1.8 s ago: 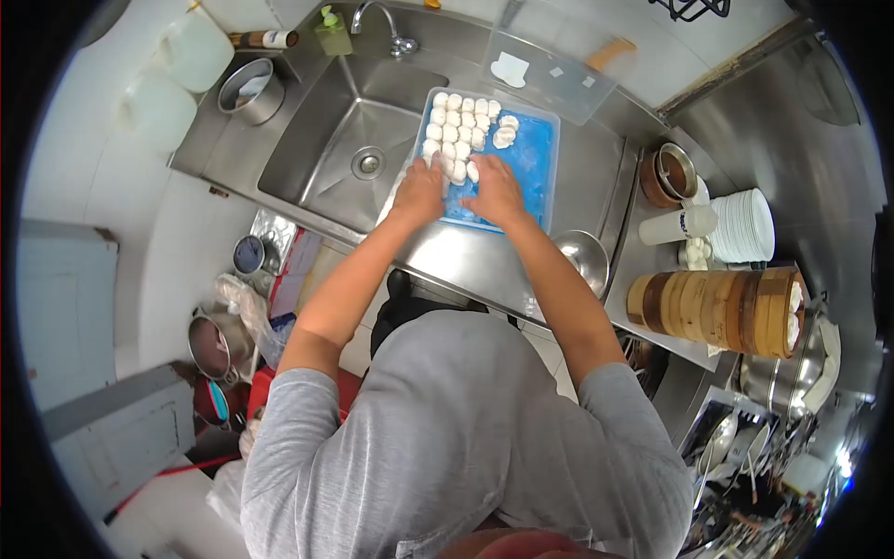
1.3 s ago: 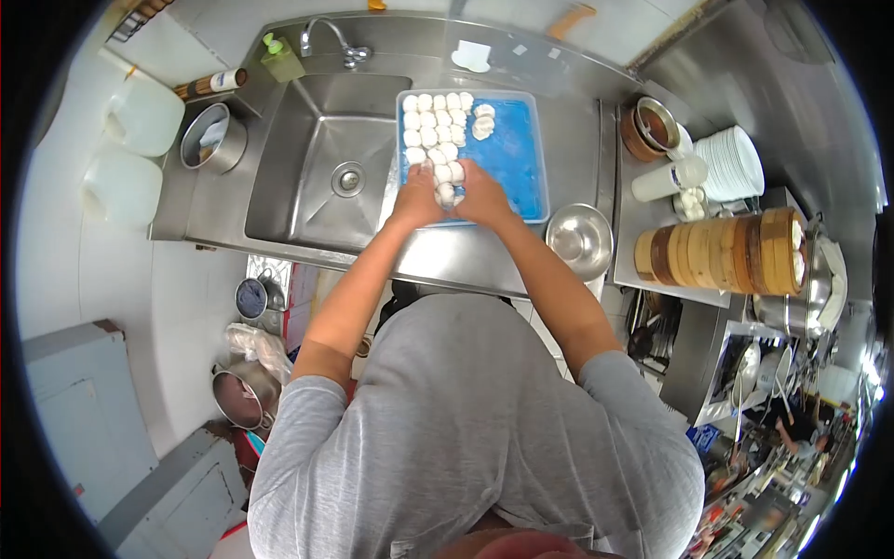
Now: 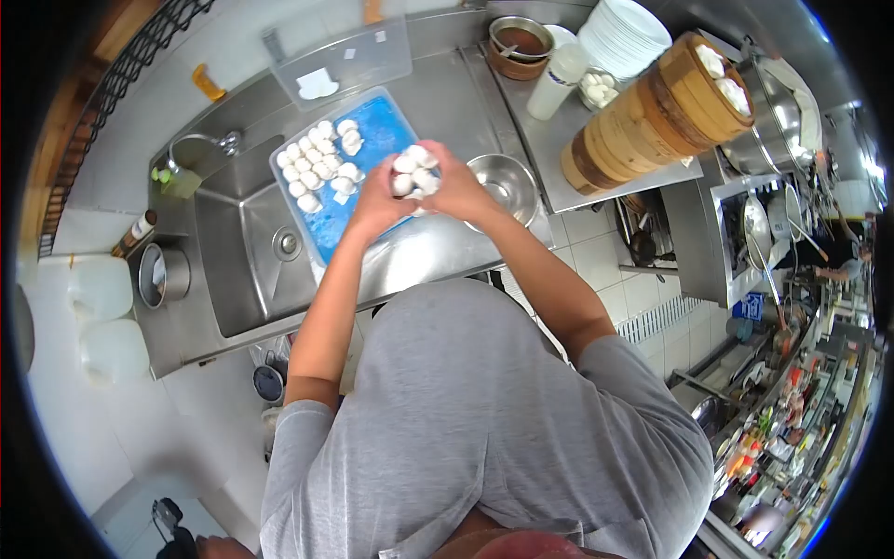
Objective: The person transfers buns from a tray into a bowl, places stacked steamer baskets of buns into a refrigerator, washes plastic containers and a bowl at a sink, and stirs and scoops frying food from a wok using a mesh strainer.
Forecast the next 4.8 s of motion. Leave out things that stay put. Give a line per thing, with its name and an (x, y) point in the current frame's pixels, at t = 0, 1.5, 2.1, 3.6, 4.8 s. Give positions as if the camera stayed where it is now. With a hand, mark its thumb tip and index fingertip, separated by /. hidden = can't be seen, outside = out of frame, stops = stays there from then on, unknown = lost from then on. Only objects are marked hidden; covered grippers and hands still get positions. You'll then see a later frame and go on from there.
bunch of white buns: (415, 172) (539, 183) (539, 183) hidden hidden
white bun: hidden (431, 176) (405, 145) hidden hidden
left hand: (414, 204)/(405, 159) (354, 195)/(321, 170) (393, 196)/(383, 182) (338, 129)/(327, 103) (393, 136)/(386, 105)
right hand: (419, 205)/(423, 146) (430, 189)/(428, 171) (421, 166)/(415, 135) (441, 165)/(440, 160) (429, 167)/(430, 158)

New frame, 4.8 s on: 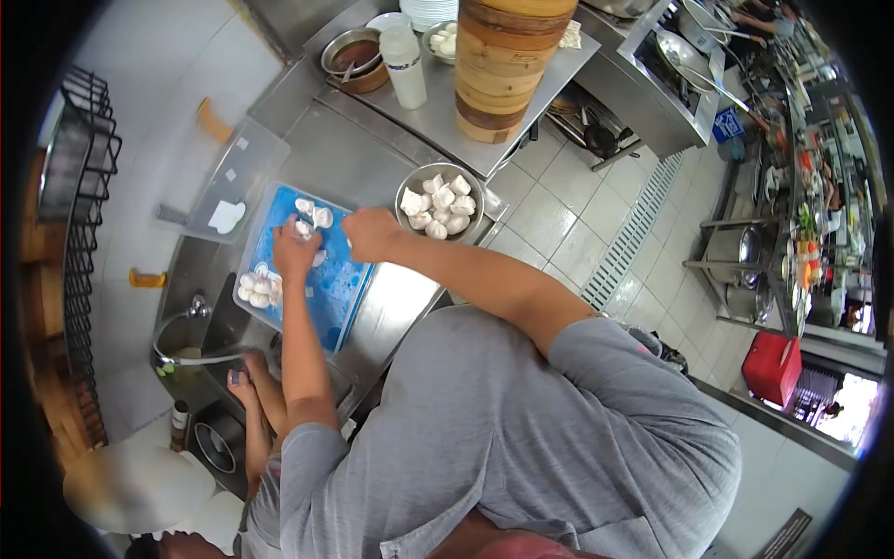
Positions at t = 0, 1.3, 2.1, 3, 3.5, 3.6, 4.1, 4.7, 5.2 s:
handful of white buns: (316, 214) (316, 214) (330, 257) (462, 188) stops
handful of white buns: (257, 288) (251, 299) (264, 293) (324, 259) (343, 254) (346, 248) (433, 217) stops
left hand: (318, 237)/(295, 215) (271, 290)/(245, 287) (281, 295)/(251, 289) (339, 267)/(323, 247) (356, 260)/(346, 247) (360, 251)/(348, 240) (435, 230)/(428, 205) (416, 219)/(409, 194) (450, 206)/(449, 184)
right hand: (359, 248)/(355, 239) (379, 243)/(348, 225) (345, 275)/(333, 270) (475, 220)/(469, 184) (467, 233)/(467, 204) (430, 260)/(419, 231) (450, 233)/(447, 205) (475, 204)/(477, 191) (474, 219)/(475, 199)

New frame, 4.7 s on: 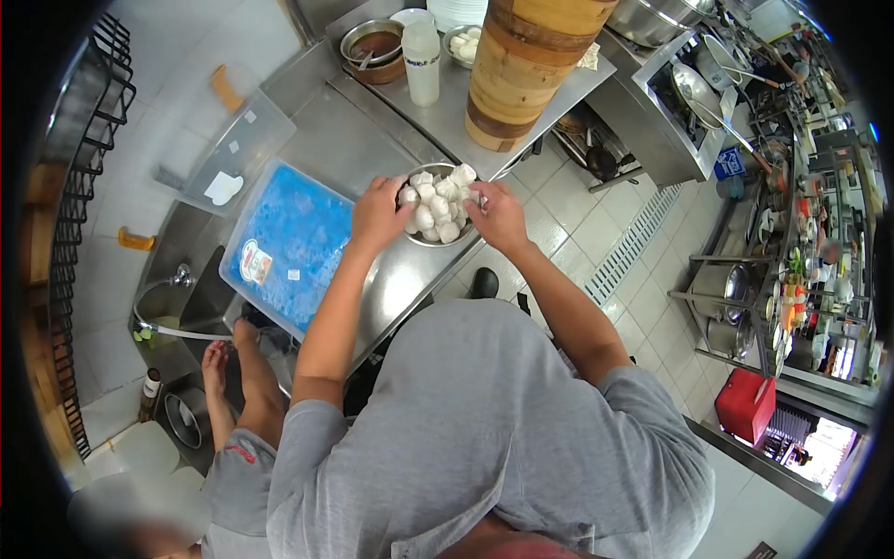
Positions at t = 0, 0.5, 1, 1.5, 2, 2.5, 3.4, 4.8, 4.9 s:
small steel bowl: (436, 205) (436, 205) (436, 205) (435, 207) (568, 209) (736, 297) (780, 370) (801, 425) (804, 419)
left hand: (410, 208)/(407, 183) (445, 201)/(448, 179) (421, 165)/(424, 149) (388, 190)/(394, 176) (471, 167)/(474, 146) (718, 222)/(719, 209) (810, 311)/(810, 313) (818, 389)/(819, 385) (818, 385)/(819, 380)
right hand: (471, 201)/(474, 189) (468, 216)/(472, 196) (479, 224)/(484, 210) (469, 214)/(467, 217) (593, 242)/(587, 240) (733, 324)/(729, 328) (777, 377)/(776, 376) (800, 431)/(800, 430) (803, 427)/(803, 426)

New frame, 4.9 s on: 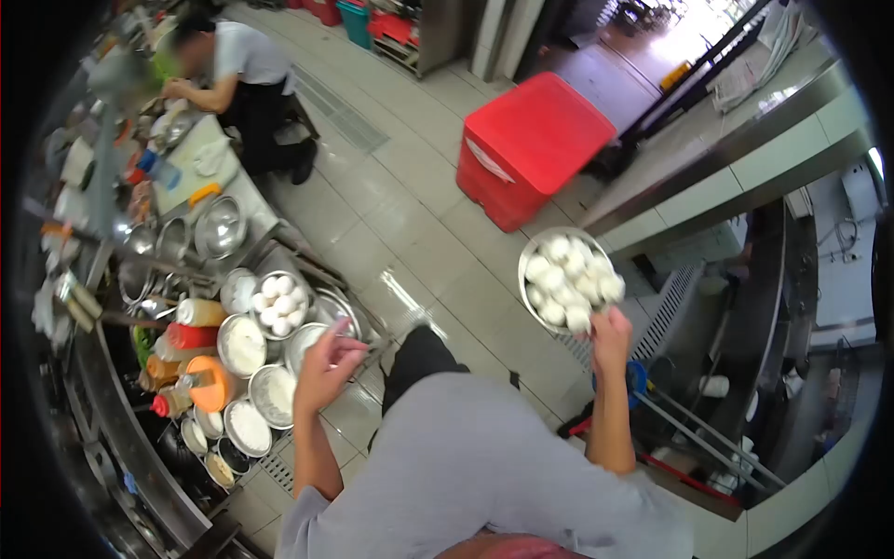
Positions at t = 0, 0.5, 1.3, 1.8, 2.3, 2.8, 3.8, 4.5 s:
small steel bowl: (567, 281) (487, 80) outside outside outside outside outside outside
left hand: (358, 356)/(350, 322) (412, 61)/(412, 40) outside outside outside outside outside outside
right hand: (592, 313)/(589, 310) (517, 89)/(515, 92) outside outside outside outside outside outside

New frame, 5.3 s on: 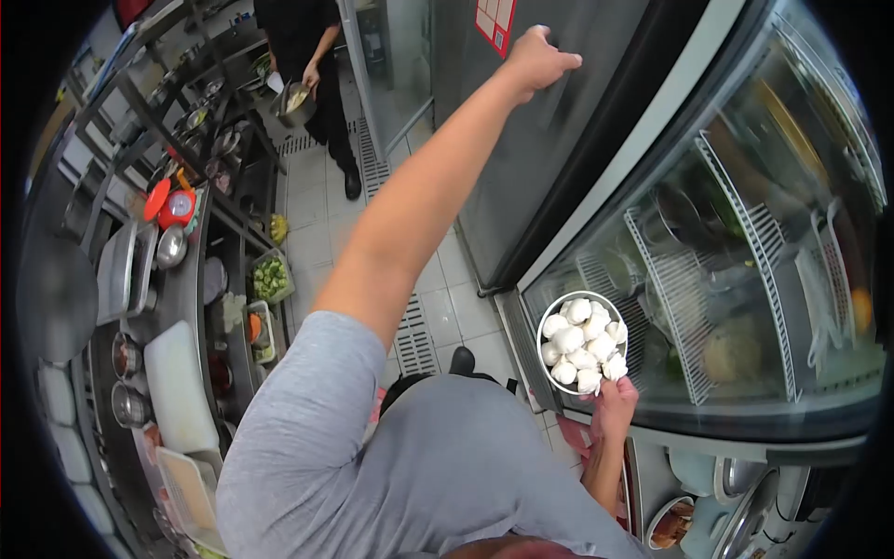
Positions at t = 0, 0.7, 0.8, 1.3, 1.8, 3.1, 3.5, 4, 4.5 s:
small steel bowl: (583, 342) (519, 187) (505, 168) (467, 134) (513, 106) (559, 110) hidden hidden hidden
steel refrigerator door: (538, 119) (397, 13) (383, 18) (368, 34) (350, 77) (352, 80) (373, 46) (460, 16) (587, 267)
left hand: (574, 62)/(538, 32) (365, 7)/outside (327, 16)/(342, 9) (291, 25)/(304, 16) (291, 31)/(300, 23) (304, 44)/(310, 37) (308, 38)/(315, 31) outside (714, 176)/(693, 133)
right hand: (603, 378)/(600, 366) (527, 213)/(528, 210) (514, 191)/(516, 191) (474, 152)/(474, 151) (514, 122)/(517, 121) (570, 115)/(569, 118) (519, 112)/(526, 112) (505, 311)/(508, 320) (525, 530)/(517, 529)

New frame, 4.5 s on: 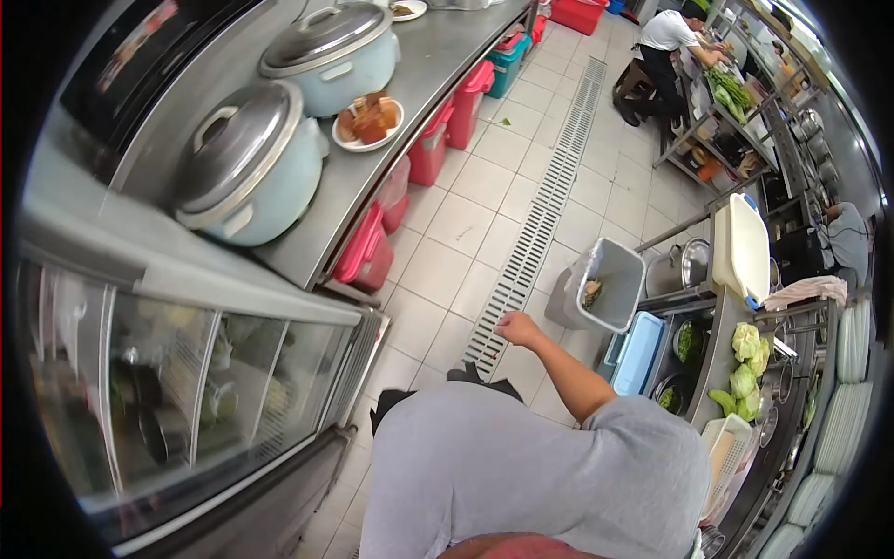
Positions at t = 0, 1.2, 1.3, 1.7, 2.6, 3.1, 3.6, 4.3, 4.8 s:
left hand: (163, 520)/(165, 536) (569, 19)/(557, 21) (571, 10)/(560, 11) outside outside outside outside outside outside
right hand: (501, 318)/(507, 318) (643, 137)/(643, 139) (646, 103)/(648, 107) (645, 48)/(647, 52) outside outside outside outside outside

